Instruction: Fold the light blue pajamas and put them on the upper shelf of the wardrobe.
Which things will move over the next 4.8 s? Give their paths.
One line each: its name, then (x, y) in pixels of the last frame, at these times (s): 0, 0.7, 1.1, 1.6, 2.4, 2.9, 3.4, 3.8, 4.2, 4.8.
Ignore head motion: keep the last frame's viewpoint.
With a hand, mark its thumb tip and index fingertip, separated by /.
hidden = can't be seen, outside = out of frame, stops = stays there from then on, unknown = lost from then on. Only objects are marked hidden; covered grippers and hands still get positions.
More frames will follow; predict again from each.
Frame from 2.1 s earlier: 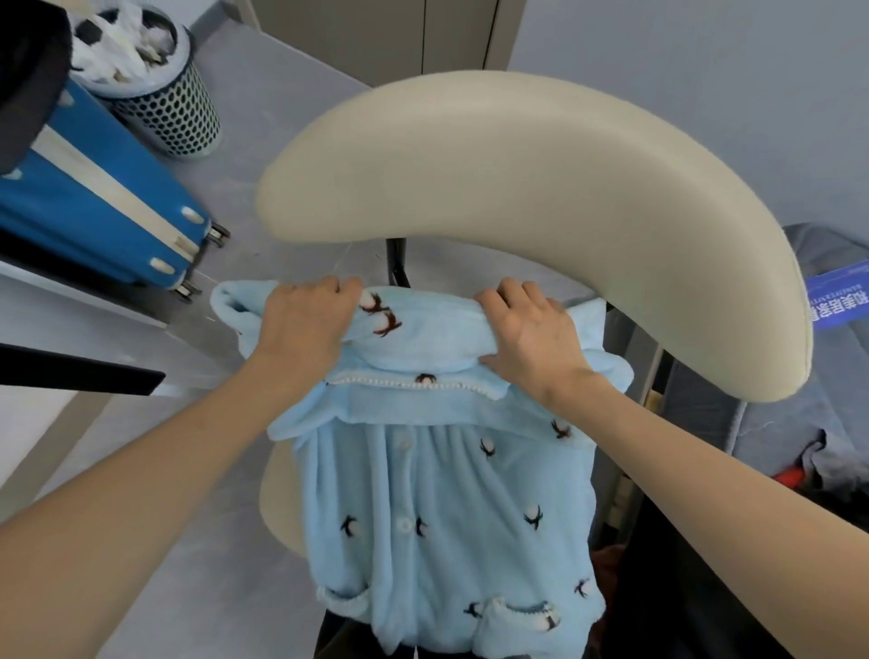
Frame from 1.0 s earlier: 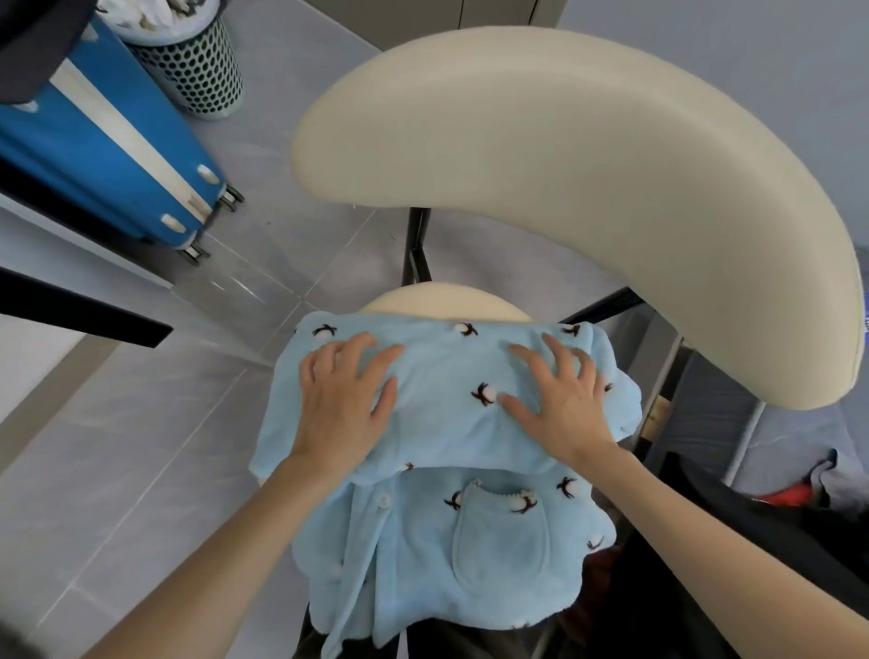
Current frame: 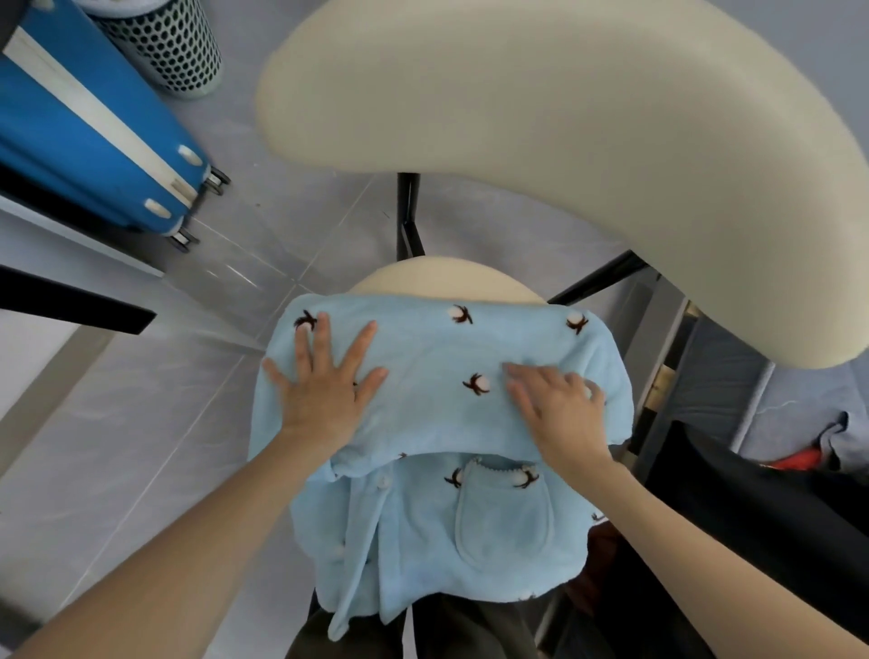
light blue pajama top: (437, 435) (436, 423) (447, 332) (446, 431) (450, 430) (434, 432) (428, 428) (401, 427) (393, 433) (386, 424)
left hand: (379, 364)/(370, 322) (386, 364)/(367, 318) (324, 292)/(353, 234) (395, 481)/(380, 453) (317, 350)/(300, 353) (339, 348)/(318, 346) (290, 347)/(288, 353) (196, 339)/(196, 342) (305, 333)/(302, 322) (370, 338)/(373, 307)
right hand: (513, 378)/(506, 358) (490, 363)/(500, 324) (542, 302)/(536, 261) (498, 477)/(496, 482) (450, 406)/(459, 353) (401, 375)/(425, 345) (411, 332)/(405, 319) (452, 352)/(463, 344) (479, 356)/(486, 365) (448, 390)/(464, 344)

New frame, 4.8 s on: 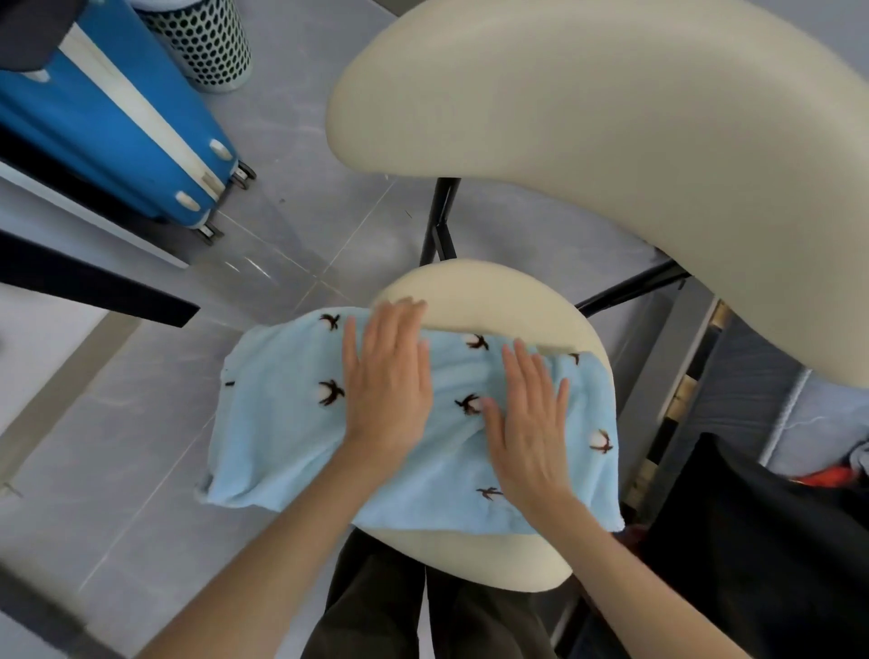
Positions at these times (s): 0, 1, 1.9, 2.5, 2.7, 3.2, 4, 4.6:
left hand: (415, 339)/(417, 308) (428, 373)/(420, 343) (377, 377)/(359, 334) (316, 368)/(268, 348) (324, 376)/(278, 348) (334, 399)/(289, 372) unknown
right hand: (489, 394)/(504, 348) (574, 512)/(568, 505) (510, 430)/(544, 386) (517, 417)/(573, 387) (519, 414)/(571, 384) (519, 403)/(570, 364) unknown

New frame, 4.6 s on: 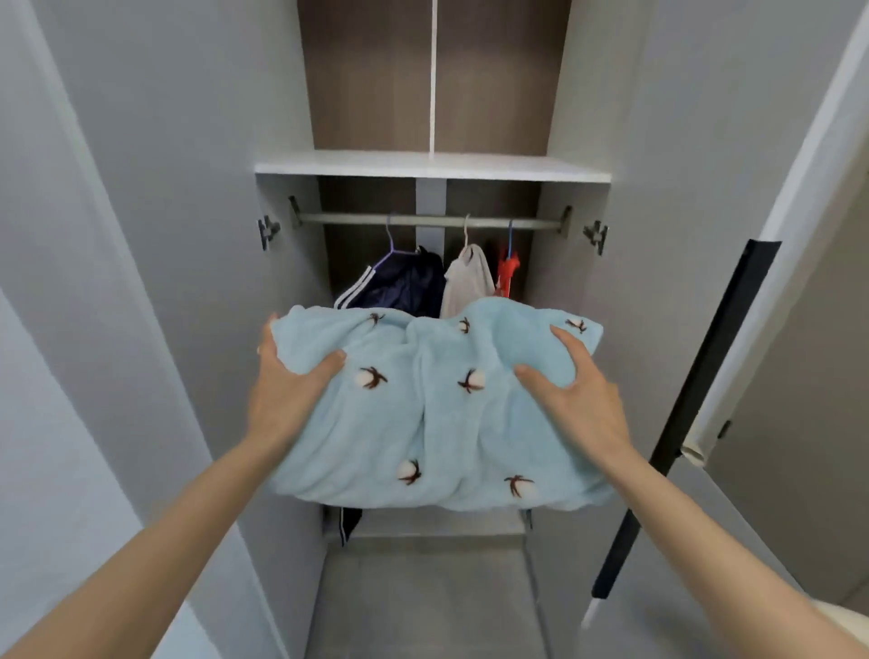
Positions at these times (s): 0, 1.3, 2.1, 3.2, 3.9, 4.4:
light blue pajama top: (434, 408) (388, 116) (382, 132) (370, 134) stops
left hand: (345, 352)/(288, 309) (314, 63)/(267, 48) (365, 155)/(355, 108) (350, 130)/(348, 99) (406, 162)/(407, 131) (462, 268)/(474, 234)
right hand: (523, 360)/(554, 319) (448, 68)/(460, 56) (411, 155)/(401, 117) (417, 124)/(413, 112) (457, 178)/(452, 166) (533, 288)/(534, 272)

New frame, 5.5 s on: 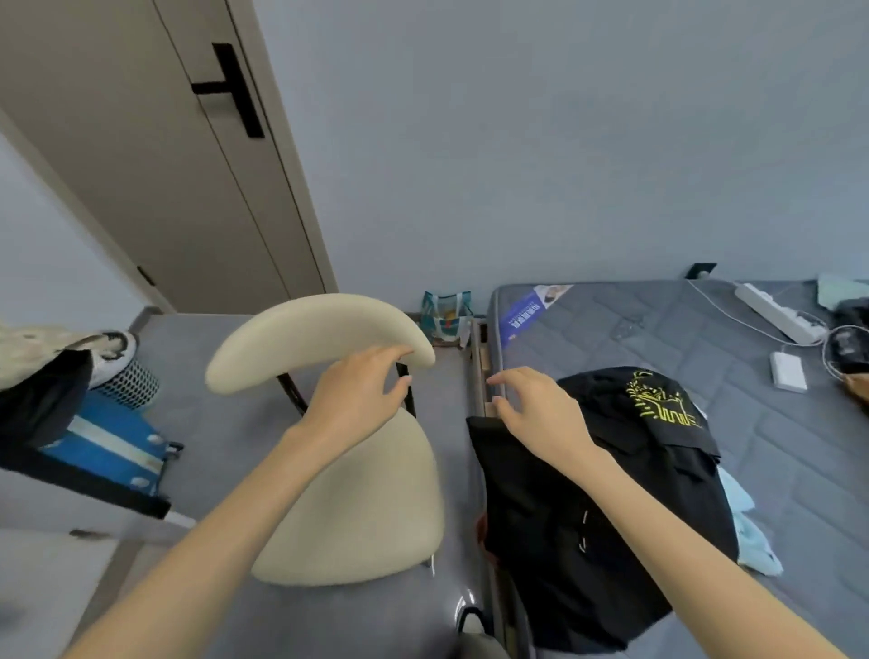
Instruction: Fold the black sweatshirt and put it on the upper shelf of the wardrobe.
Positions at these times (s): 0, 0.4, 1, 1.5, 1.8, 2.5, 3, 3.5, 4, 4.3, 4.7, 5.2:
black shorts with yellow print: (638, 455) (638, 455) (629, 430) (659, 354) (595, 335) (220, 394) (126, 425) (155, 436) (182, 410) (202, 428) (133, 501) (90, 500)
left hand: (409, 371)/(414, 341) (520, 388)/(522, 368) (542, 399)/(546, 371) (605, 329)/(590, 273) (552, 282)/(540, 229) (118, 318)/(127, 347) outside outside outside outside outside/(3, 353) outside/(20, 281)
right hand: (497, 394)/(489, 376) (605, 432)/(604, 403) (626, 394)/(623, 394) (688, 250)/(676, 244) (620, 185)/(602, 182) (272, 231)/(287, 240) (294, 310)/(270, 301) (342, 267)/(324, 258) (335, 297)/(320, 276) (346, 289)/(333, 289) (346, 294)/(333, 290) (97, 452)/(130, 395)

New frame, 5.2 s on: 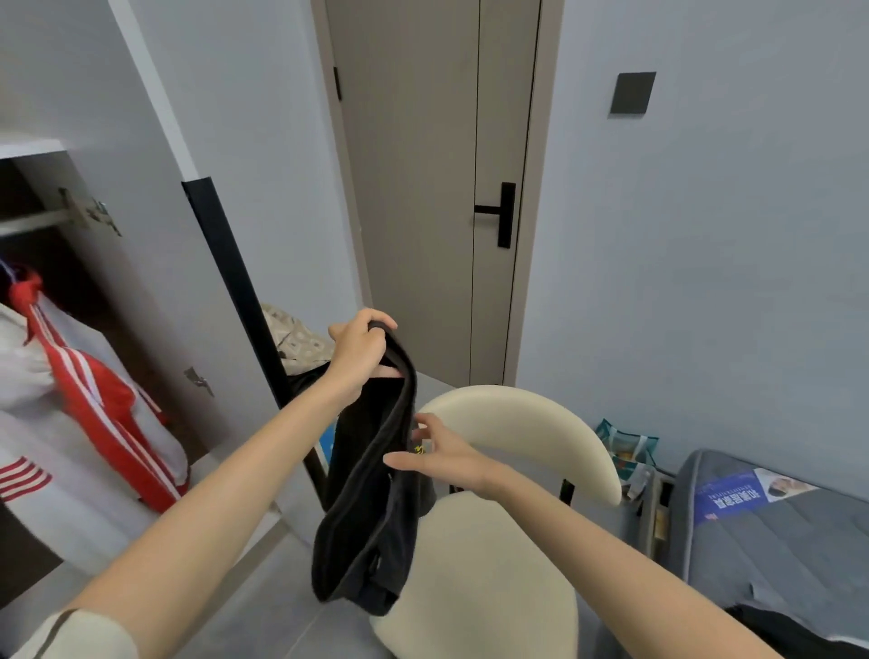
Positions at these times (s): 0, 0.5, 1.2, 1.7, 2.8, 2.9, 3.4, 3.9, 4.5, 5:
black shorts with yellow print: (373, 489) (461, 444) (470, 475) (489, 484) (429, 456) (426, 458) (450, 507) (439, 413) (473, 568) (483, 579)
left hand: (369, 337)/(395, 328) (368, 310)/(389, 294) (386, 338)/(409, 336) (426, 360)/(459, 303) (403, 357)/(420, 365) (400, 356)/(415, 367) (354, 402)/(378, 410) (372, 379)/(397, 376) (415, 638)/(437, 643) (425, 646)/(446, 648)
right hand: (388, 456)/(406, 422) (508, 428)/(501, 421) (524, 389)/(521, 376) (522, 390)/(499, 415) (483, 481)/(491, 446) (493, 456)/(509, 443) (483, 425)/(494, 407) (503, 379)/(502, 379) (542, 649)/(543, 644) outside/(551, 657)

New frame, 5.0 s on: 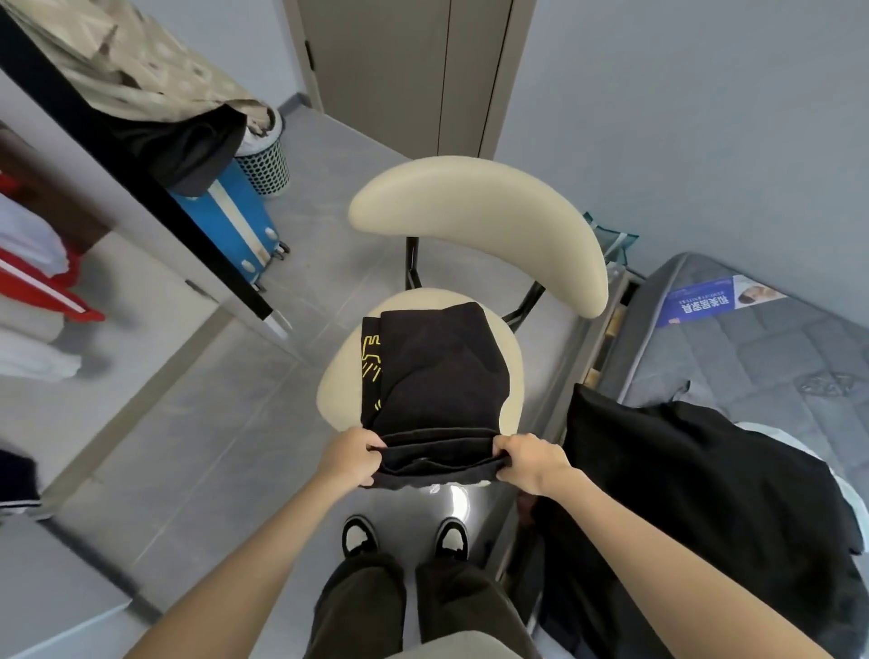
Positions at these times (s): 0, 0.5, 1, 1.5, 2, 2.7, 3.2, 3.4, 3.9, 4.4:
left hand: (367, 455)/(390, 455) (392, 404)/(374, 385) (396, 410)/(388, 417) (378, 455)/(372, 464) (389, 490)/(421, 436) (397, 404)/(397, 395) (416, 392)/(412, 368) (410, 394)/(397, 369) (403, 368)/(372, 348) (395, 370)/(369, 351)
right hand: (500, 469)/(499, 463) (482, 407)/(490, 380) (477, 411)/(476, 424) (496, 449)/(499, 446) (473, 485)/(449, 436) (463, 402)/(463, 395) (432, 385)/(435, 362) (447, 393)/(457, 366) (456, 370)/(480, 349) (451, 371)/(467, 346)

